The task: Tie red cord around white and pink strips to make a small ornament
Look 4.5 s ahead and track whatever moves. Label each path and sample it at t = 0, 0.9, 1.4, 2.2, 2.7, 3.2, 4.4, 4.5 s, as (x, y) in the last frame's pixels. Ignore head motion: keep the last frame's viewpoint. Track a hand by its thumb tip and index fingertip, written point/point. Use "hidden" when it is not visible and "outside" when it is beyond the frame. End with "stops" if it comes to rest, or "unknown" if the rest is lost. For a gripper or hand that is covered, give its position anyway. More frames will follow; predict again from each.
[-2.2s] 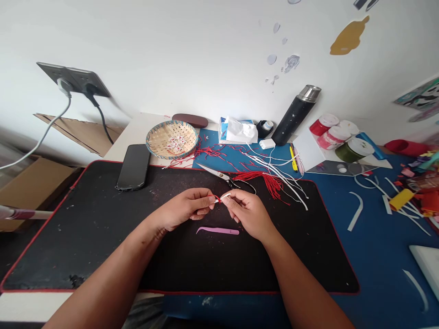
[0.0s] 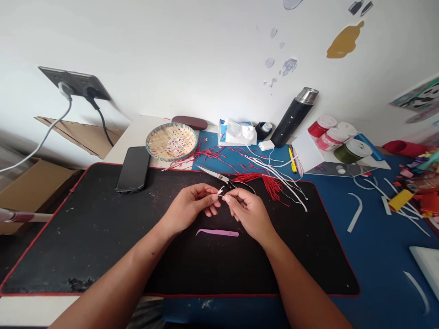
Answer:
small red and white cord knot: (220, 194) (222, 197) (221, 196) (218, 197) (217, 195) (214, 199) (207, 191) (207, 190)
left hand: (224, 195)/(220, 197) (225, 200)/(223, 198) (220, 192)/(218, 196) (227, 199)/(222, 206) (222, 193)/(218, 204) (221, 193)/(214, 205) (211, 184)/(210, 194) (210, 184)/(209, 194)
right hand: (225, 196)/(224, 202) (229, 193)/(227, 198) (228, 195)/(225, 198) (227, 201)/(223, 204) (225, 201)/(220, 203) (221, 204)/(217, 204) (209, 240)/(212, 227) (215, 240)/(216, 234)

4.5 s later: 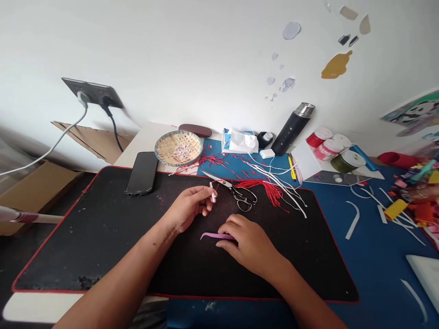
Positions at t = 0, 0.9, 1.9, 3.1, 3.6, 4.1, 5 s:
pink curved tweezers: (222, 236) (230, 208) (238, 197) (243, 197) (236, 202) (236, 202) (235, 206)
right hand: (218, 242)/(220, 237) (233, 200)/(233, 207) (228, 200)/(225, 200) (230, 199)/(225, 195) (224, 201)/(217, 198) stops

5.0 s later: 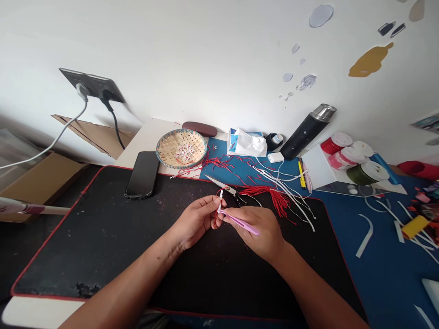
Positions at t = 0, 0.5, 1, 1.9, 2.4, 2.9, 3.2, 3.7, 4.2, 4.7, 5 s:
pink curved tweezers: (240, 222) (244, 207) (238, 206) (232, 204) (230, 205) (224, 211) (227, 225) (230, 244) (231, 246) (229, 248) (233, 236)
left hand: (225, 199)/(227, 206) (227, 202)/(225, 210) (231, 208)/(226, 216) (232, 218)/(225, 215) (225, 213)/(220, 209) (218, 199)/(219, 202) (221, 201)/(220, 203) (225, 205)/(222, 208) (227, 212)/(223, 213) (228, 212)/(223, 214) (223, 206)/(218, 206)
right hand: (227, 218)/(222, 215) (229, 211)/(225, 217) (229, 207)/(234, 219) (229, 206)/(233, 218) (230, 209)/(224, 202) (225, 214)/(221, 217) (222, 220)/(226, 233) (222, 230)/(223, 246) (225, 230)/(223, 245) (223, 227)/(218, 251) (230, 217)/(226, 231)

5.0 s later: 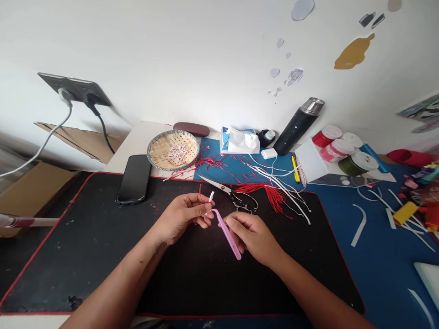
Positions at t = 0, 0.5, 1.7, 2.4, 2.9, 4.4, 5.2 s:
small red and white cord knot: (209, 203) (209, 200) (197, 189) (200, 192) (209, 199) (201, 195) (208, 199)
pink curved tweezers: (228, 235) (213, 236) (195, 233) (212, 227) (232, 215) (230, 204) (239, 205)
left hand: (216, 206)/(212, 206) (216, 205)/(213, 204) (203, 192)/(202, 191) (205, 193)/(205, 191) (215, 200)/(214, 201) (205, 194)/(208, 195) (211, 200)/(212, 202)
right hand: (224, 217)/(221, 231) (221, 225)/(215, 216) (194, 237)/(193, 226) (210, 228)/(211, 229) (230, 202)/(234, 212) (223, 201)/(221, 203) (225, 205)/(224, 204)

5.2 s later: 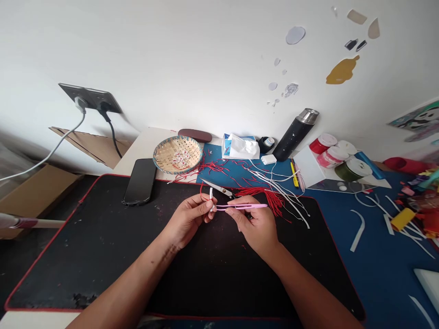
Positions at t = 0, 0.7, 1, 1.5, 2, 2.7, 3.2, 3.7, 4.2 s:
small red and white cord knot: (211, 200) (211, 201) (211, 201) (212, 203) (214, 205) (214, 210) (218, 216) stops
pink curved tweezers: (241, 207) (238, 206) (238, 206) (237, 207) (238, 206) (235, 203) (228, 211) (229, 210) (227, 207)
left hand: (214, 201)/(215, 203) (215, 202)/(215, 204) (215, 202)/(214, 204) (217, 205)/(216, 206) (219, 207)/(217, 207) (219, 214)/(216, 213) (222, 218)/(219, 220) (223, 225)/(225, 221) (222, 222)/(223, 220)
right hand: (227, 206)/(227, 206) (225, 207)/(224, 208) (225, 208)/(224, 208) (225, 208)/(224, 209) (225, 207)/(225, 212) (222, 206)/(229, 213) (221, 208)/(227, 219) (220, 209)/(231, 220) (220, 203)/(225, 221)

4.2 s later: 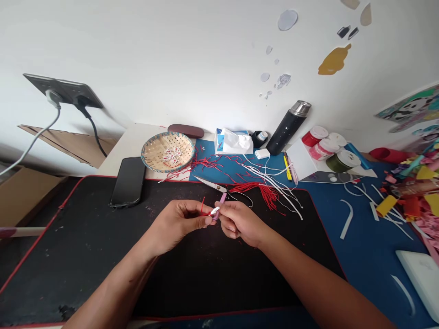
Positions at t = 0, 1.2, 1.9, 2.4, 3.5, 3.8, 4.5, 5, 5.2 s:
small red and white cord knot: (212, 214) (203, 205) (203, 203) (206, 205) (201, 200) (203, 198) (202, 198) (206, 201) (210, 202)
pink curved tweezers: (221, 205) (214, 211) (217, 229) (219, 236) (224, 233) (228, 213) (218, 203) (223, 203) (225, 203)
left hand: (216, 220)/(218, 218) (207, 206)/(206, 207) (206, 205)/(206, 204) (210, 207)/(209, 207) (207, 203)/(204, 200) (209, 202)/(206, 199) (214, 205)/(205, 204) (216, 205)/(211, 205) (216, 206)/(213, 201)
right hand: (213, 201)/(220, 218) (215, 215)/(212, 214) (211, 225)/(215, 238) (210, 226)/(212, 241) (216, 222)/(218, 239) (221, 206)/(221, 219) (209, 206)/(209, 206) (216, 205)/(215, 211) (217, 204)/(219, 211)

